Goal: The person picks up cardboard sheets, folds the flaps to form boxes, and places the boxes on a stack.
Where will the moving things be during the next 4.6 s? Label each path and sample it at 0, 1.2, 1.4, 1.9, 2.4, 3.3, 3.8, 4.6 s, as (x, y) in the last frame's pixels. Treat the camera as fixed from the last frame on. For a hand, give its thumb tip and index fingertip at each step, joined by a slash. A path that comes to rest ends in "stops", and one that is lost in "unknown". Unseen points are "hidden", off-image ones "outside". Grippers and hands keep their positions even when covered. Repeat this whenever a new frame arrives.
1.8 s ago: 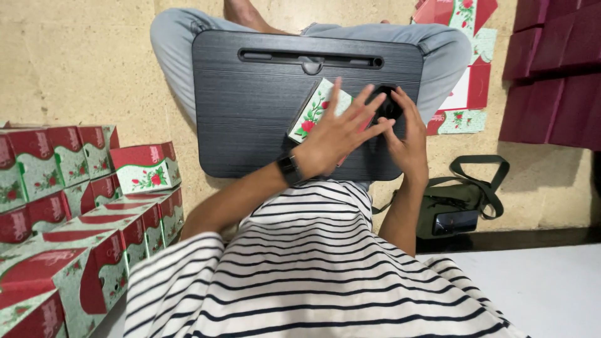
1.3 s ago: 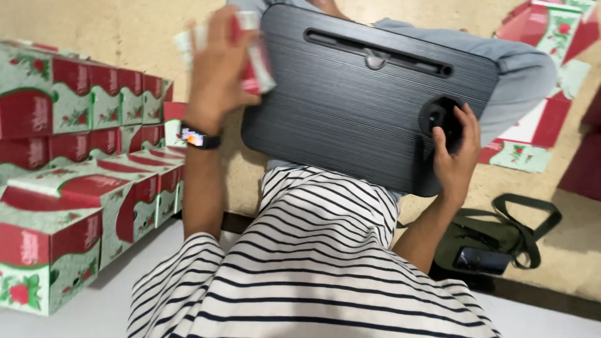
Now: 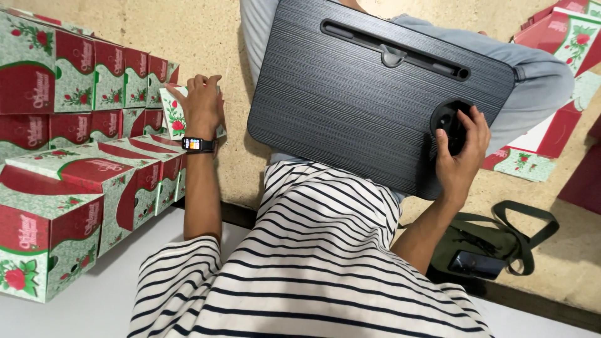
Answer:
black lap desk: (378, 97) (380, 98) (380, 98) (380, 97) (365, 103) (366, 123) (359, 121) (365, 101)
left hand: (216, 100)/(218, 78) (201, 122)/(161, 75) (198, 124)/(165, 77) (212, 114)/(166, 70) (254, 63)/(251, 73) (254, 75)/(243, 105) (253, 76)/(244, 105) (267, 54)/(261, 82)
right hand: (437, 130)/(459, 113) (439, 129)/(458, 115) (438, 129)/(458, 115) (446, 132)/(467, 116) (472, 145)/(476, 160) (468, 153)/(481, 166) (459, 149)/(473, 152) (455, 126)/(466, 129)

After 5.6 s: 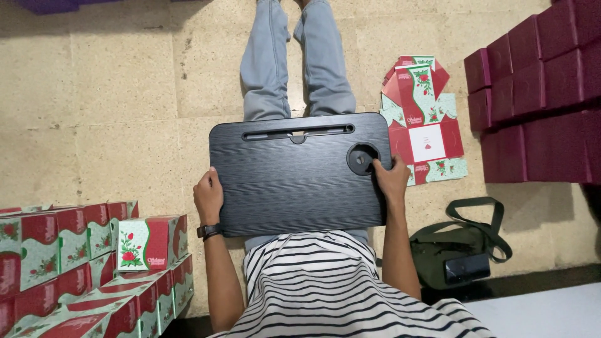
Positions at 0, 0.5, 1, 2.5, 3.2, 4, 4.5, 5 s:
die-cut floral cardboard sheet: (424, 127) (424, 127) (428, 126) (448, 130) (445, 127) (389, 126) (309, 176) (274, 181)
left hand: (210, 168)/(220, 186) (212, 171)/(219, 189) (218, 177)/(225, 183) (227, 177)/(230, 184) (223, 179)/(229, 188) (223, 179)/(225, 184) (236, 181)/(247, 173) (215, 194)/(201, 181)
right hand: (373, 160)/(383, 162) (376, 160)/(385, 162) (414, 181)/(415, 186) (452, 172)/(446, 182) (449, 164)/(458, 164) (382, 160)/(386, 157) (278, 206)/(273, 198) (349, 172)/(351, 165)

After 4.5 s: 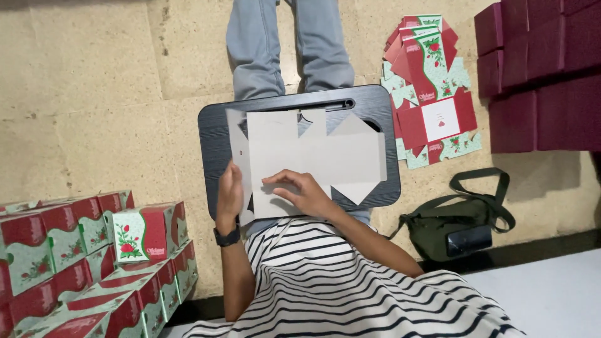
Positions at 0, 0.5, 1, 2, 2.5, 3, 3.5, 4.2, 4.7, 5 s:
die-cut floral cardboard sheet: (302, 160) (268, 167) (255, 171) (243, 164) (245, 171) (246, 170) (246, 169) (248, 170) (247, 174) (248, 174)
left hand: (226, 166)/(238, 155) (207, 179)/(190, 167) (296, 173)/(297, 154) (324, 140)/(307, 141) (323, 139)/(305, 142) (324, 136)/(305, 141) (325, 136)/(306, 141) (310, 146)/(297, 114) (306, 159)/(309, 146) (304, 167)/(312, 148)
right hand: (272, 190)/(267, 182) (347, 149)/(348, 143) (341, 158)/(342, 152) (325, 161)/(332, 152) (326, 144)/(334, 147) (330, 154)/(337, 157) (333, 178)/(340, 179) (333, 177)/(327, 148) stops

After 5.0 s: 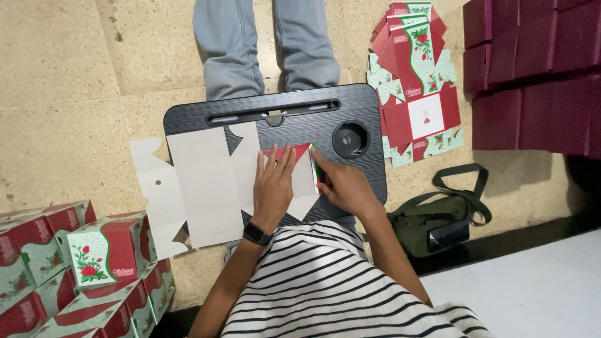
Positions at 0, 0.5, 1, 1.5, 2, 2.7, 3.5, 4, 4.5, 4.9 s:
die-cut floral cardboard sheet: (226, 183) (226, 183) (228, 184) (227, 184) (226, 180) (225, 180) (227, 182) (229, 181) (243, 177) (249, 176)
left hand: (287, 171)/(296, 151) (287, 159)/(296, 145) (304, 174)/(305, 153) (303, 182)/(300, 156) (304, 225)/(289, 158) (295, 199)/(288, 160) (294, 192)/(289, 162) (273, 201)/(285, 169) (283, 196)/(268, 155) (272, 153)/(258, 116)
right hand: (319, 186)/(313, 151) (318, 189)/(311, 150) (324, 187)/(315, 157) (304, 186)/(296, 150) (317, 173)/(306, 151) (312, 178)/(317, 140) (308, 197)/(317, 191) (317, 200)/(316, 191) (319, 194)/(326, 193) (325, 185)/(335, 178)

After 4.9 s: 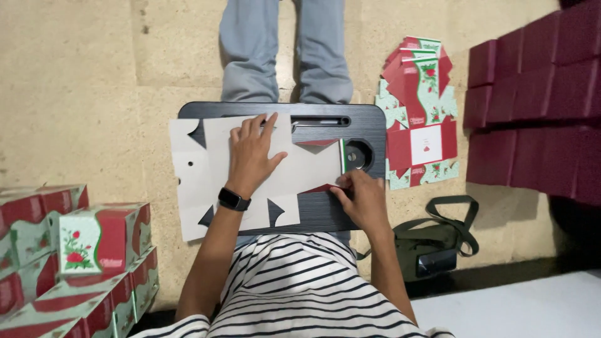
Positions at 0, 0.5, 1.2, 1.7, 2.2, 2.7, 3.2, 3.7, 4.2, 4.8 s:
die-cut floral cardboard sheet: (259, 173) (261, 171) (264, 170) (266, 169) (269, 171) (271, 170) (277, 168) (291, 166) (295, 166) (297, 166)
left hand: (284, 154)/(276, 116) (290, 151)/(286, 113) (286, 171)/(288, 156) (298, 231)/(291, 160) (300, 187)/(295, 178) (298, 182)/(292, 166) (282, 177)/(286, 154) (281, 154)/(278, 109) (281, 142)/(287, 130) (292, 180)/(285, 155)
right hand: (332, 191)/(342, 185) (319, 184)/(317, 179) (297, 169)/(287, 146) (299, 167)/(293, 142) (313, 192)/(308, 180) (297, 188)/(308, 176) (308, 188)/(303, 169) (324, 189)/(315, 171) (319, 190)/(307, 168) (297, 173)/(285, 144)

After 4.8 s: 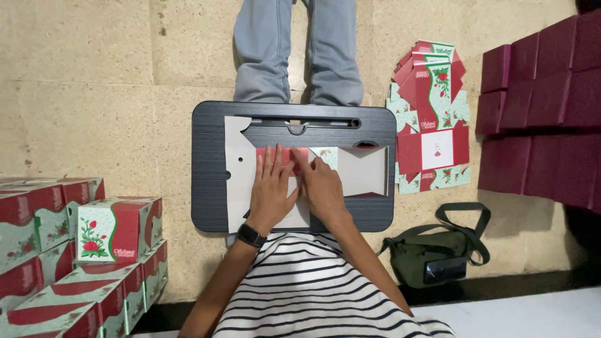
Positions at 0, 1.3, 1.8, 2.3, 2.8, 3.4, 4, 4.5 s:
die-cut floral cardboard sheet: (306, 174) (316, 173) (317, 171) (329, 169) (341, 169) (341, 169) (337, 171) (334, 171)
left hand: (300, 187)/(295, 162) (288, 178)/(285, 162) (283, 182)/(286, 162) (269, 158)/(253, 130) (272, 149)/(253, 106) (263, 174)/(279, 157) (265, 172)/(272, 161) (255, 223)/(269, 161)
right hand: (305, 181)/(295, 152) (308, 192)/(321, 160) (299, 193)/(320, 153) (322, 194)/(316, 174) (335, 195)/(320, 177) (306, 189)/(301, 155) (292, 176)/(280, 151) (296, 175)/(281, 150)

